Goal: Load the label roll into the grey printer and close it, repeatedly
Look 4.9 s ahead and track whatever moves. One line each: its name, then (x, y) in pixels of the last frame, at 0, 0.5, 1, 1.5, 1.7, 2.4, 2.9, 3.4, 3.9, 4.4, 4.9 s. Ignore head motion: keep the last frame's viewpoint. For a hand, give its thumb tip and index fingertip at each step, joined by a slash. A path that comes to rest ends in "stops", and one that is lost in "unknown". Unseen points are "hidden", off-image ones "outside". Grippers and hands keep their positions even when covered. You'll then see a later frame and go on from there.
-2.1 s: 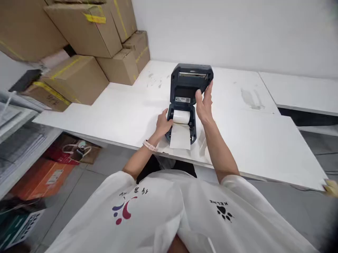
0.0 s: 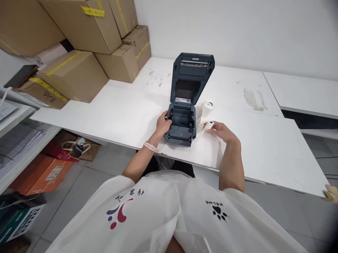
grey label printer: (184, 105) (184, 106) (184, 105) (184, 104) (184, 104) (184, 104) (184, 105) (183, 120) stops
small white label roll: (209, 126) (178, 119) (177, 121) (180, 122) (180, 122) (180, 122) (180, 124) stops
left hand: (170, 123)/(171, 110) (170, 123)/(172, 111) (172, 122)/(171, 111) (175, 120)/(171, 110) (175, 120)/(171, 110) (176, 120)/(171, 110) (178, 141)/(165, 125) (162, 131)/(163, 126) (174, 127)/(168, 117) (177, 146)/(175, 157) (159, 135)/(164, 138)
right hand: (207, 131)/(205, 127) (180, 119)/(175, 116) (172, 143)/(171, 133) (175, 146)/(172, 135) (174, 146)/(172, 135) (174, 145)/(173, 137) (211, 95)/(216, 78) (210, 103)/(197, 106) (190, 128)/(196, 112) (190, 128)/(198, 113) (185, 127)/(191, 112)

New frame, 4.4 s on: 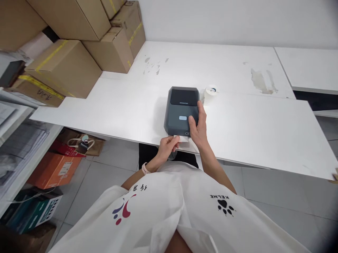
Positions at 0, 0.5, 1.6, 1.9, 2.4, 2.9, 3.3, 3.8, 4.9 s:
grey label printer: (182, 112) (182, 112) (183, 93) (184, 90) (182, 92) stops
large white label roll: (210, 95) (210, 95) (210, 95) (210, 95) (210, 95) (210, 95) (210, 95) (200, 91) (179, 107)
small white label roll: (179, 115) (179, 115) (179, 115) (178, 111) (187, 116) (216, 112) stops
left hand: (178, 138)/(177, 149) (159, 128)/(164, 130) (173, 112)/(168, 98) (170, 112)/(168, 98) stops
right hand: (191, 118)/(199, 101) (186, 117)/(192, 100) (205, 34)/outside (180, 95)/(174, 93) (189, 120)/(179, 112) (214, 117)/(212, 109) (212, 102)/(218, 86) (190, 102)/(188, 88) (171, 137)/(170, 125)

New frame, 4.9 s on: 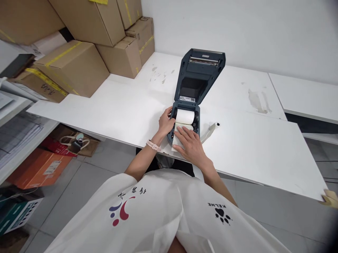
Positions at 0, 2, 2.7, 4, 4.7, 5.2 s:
grey label printer: (188, 103) (187, 121) (186, 121) (186, 124) (190, 107) (189, 100)
left hand: (172, 120)/(174, 106) (176, 130)/(171, 121) (172, 138)/(168, 135) (167, 132)/(168, 122) (176, 113)/(174, 103) (172, 120)/(173, 114)
right hand: (173, 145)/(173, 132) (195, 132)/(198, 123) (195, 132)/(199, 123) unknown

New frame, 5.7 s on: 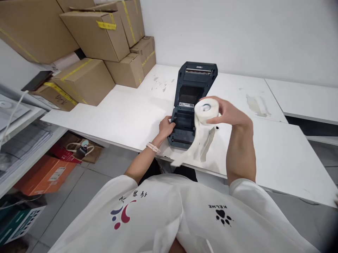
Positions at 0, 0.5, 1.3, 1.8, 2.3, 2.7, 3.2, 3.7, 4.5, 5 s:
grey label printer: (186, 107) (188, 108) (188, 106) (186, 108) (187, 109) (187, 109) (187, 109) (187, 125) stops
small white label roll: (216, 129) (216, 129) (192, 114) (182, 124) (184, 125) stops
left hand: (173, 124)/(173, 118) (173, 125)/(173, 118) (173, 125)/(173, 118) (174, 125)/(173, 118) (179, 124)/(175, 118) (179, 123)/(175, 118) (182, 145)/(170, 130) (170, 135)/(163, 127) (174, 139)/(168, 132) (185, 151)/(178, 159)
right hand: (204, 123)/(200, 102) (206, 117)/(210, 106) (193, 120)/(188, 113) (182, 129)/(178, 123) (172, 149)/(173, 136) (171, 151)/(175, 138) (224, 81)/(223, 74) (202, 119)/(195, 116) unknown

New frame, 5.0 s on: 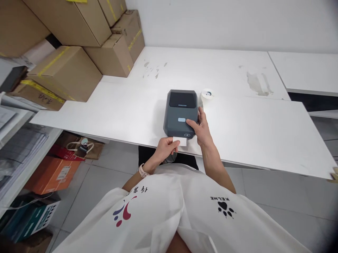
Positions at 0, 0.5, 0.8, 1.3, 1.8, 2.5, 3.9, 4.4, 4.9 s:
grey label printer: (181, 114) (182, 114) (183, 111) (182, 94) stops
large white label roll: (206, 97) (206, 97) (206, 97) (206, 97) (206, 97) (206, 97) (180, 110) stops
small white label roll: (180, 115) (180, 115) (180, 115) (180, 115) (179, 116) (214, 112) stops
left hand: (182, 140)/(176, 149) (160, 124)/(164, 117) (155, 109)/(163, 101) (174, 114)/(169, 101) (169, 114)/(164, 99) (168, 114)/(164, 99) (168, 113)/(166, 100) (169, 112)/(167, 100) (174, 117)/(168, 106)
right hand: (186, 119)/(199, 105) (189, 118)/(198, 104) (212, 106)/(205, 94) (192, 85)/(194, 74) (175, 119)/(172, 116) (213, 118)/(215, 110) (176, 116)/(173, 107) (179, 130)/(175, 130) (180, 132)/(175, 131)

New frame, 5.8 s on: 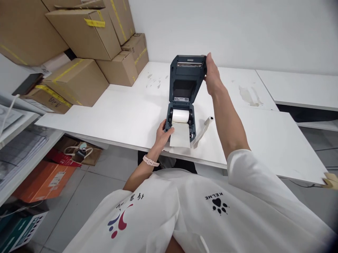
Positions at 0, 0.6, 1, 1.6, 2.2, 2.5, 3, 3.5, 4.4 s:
grey label printer: (183, 103) (182, 117) (181, 118) (182, 119) (181, 120) (181, 121) (182, 119) (186, 103) (182, 100)
left hand: (174, 127)/(167, 118) (166, 120)/(160, 115) (172, 126)/(166, 119) (175, 142)/(176, 150) (181, 145)/(179, 150) (165, 133)/(165, 131) (160, 130)/(165, 123) (169, 109)/(166, 103) (169, 119)/(170, 112)
right hand: (213, 51)/(201, 54) (191, 122)/(194, 111) (190, 126)/(193, 118) (191, 127)/(193, 118) (182, 123)/(196, 104) (182, 122)/(196, 104) (198, 127)/(198, 117) (205, 85)/(210, 70) (178, 121)/(173, 110)

